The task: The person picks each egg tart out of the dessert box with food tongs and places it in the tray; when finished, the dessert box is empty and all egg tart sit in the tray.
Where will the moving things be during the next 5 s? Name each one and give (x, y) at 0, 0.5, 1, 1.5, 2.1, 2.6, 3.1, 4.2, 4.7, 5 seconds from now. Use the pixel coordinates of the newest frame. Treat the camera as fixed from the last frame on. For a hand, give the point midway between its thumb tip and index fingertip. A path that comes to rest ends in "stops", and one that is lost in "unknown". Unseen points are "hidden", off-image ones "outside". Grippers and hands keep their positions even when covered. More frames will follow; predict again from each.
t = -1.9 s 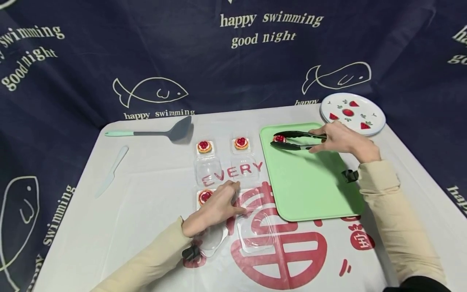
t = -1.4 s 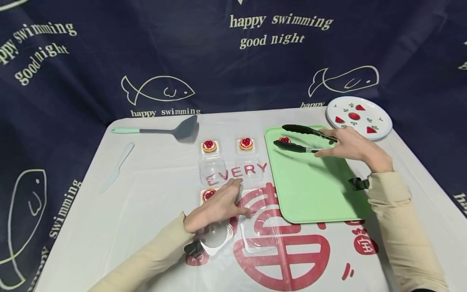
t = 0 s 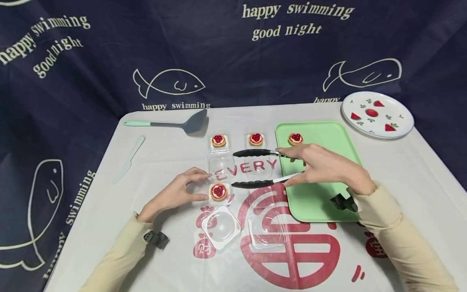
black-tipped metal food tongs: (276, 166) (256, 178) (251, 179) (248, 181) (252, 179) (288, 159) (343, 147) (354, 146) (352, 144) (335, 145)
egg tart with red topping: (218, 191) (218, 191) (218, 191) (218, 191) (219, 189) (252, 161) (308, 141) (322, 141) stops
left hand: (214, 187) (214, 191) (215, 191) (215, 192) (216, 193) (215, 192) (215, 192) (216, 191) (225, 156) (244, 136)
right hand: (286, 167) (265, 179) (254, 183) (253, 188) (254, 182) (296, 162) (353, 152) (362, 149) (360, 147) (342, 146)

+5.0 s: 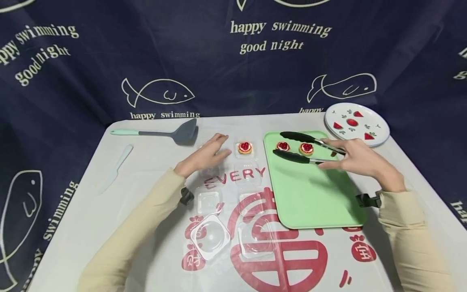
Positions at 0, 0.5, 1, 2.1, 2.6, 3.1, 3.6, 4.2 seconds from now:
black-tipped metal food tongs: (318, 152) (293, 145) (278, 141) (269, 140) (287, 140) (320, 161) (326, 168) (323, 171)
egg tart with red topping: (244, 148) (244, 148) (244, 148) (243, 146) (256, 140) (283, 161) (290, 169) (288, 170)
left hand: (233, 143) (242, 142) (243, 144) (243, 150) (243, 149) (243, 147) stops
right hand: (325, 153) (297, 146) (283, 141) (274, 141) (293, 141) (322, 162) (329, 170) (327, 172)

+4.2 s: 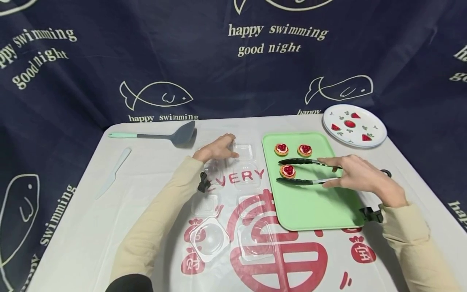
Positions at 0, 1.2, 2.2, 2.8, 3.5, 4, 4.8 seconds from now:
black-tipped metal food tongs: (321, 172) (303, 168) (265, 151) (238, 139) (228, 139) (232, 138) (287, 146)
egg tart with red topping: hidden (205, 152) (205, 152) (205, 152) (205, 151) (207, 147) (253, 148)
left hand: (241, 146) (207, 146) (202, 148) stops
right hand: (325, 173) (309, 170) (270, 151) (241, 140) (232, 141) (236, 140) (291, 146)

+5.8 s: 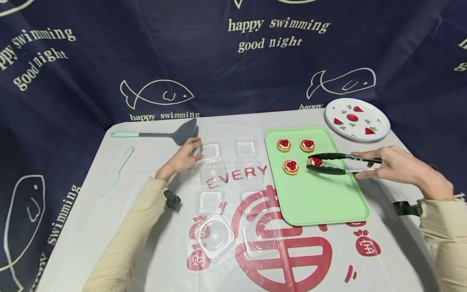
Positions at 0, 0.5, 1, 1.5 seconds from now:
black-tipped metal food tongs: (352, 164) (353, 166) (399, 170) (395, 174)
right hand: (360, 167) (362, 169) (406, 166) (402, 177)

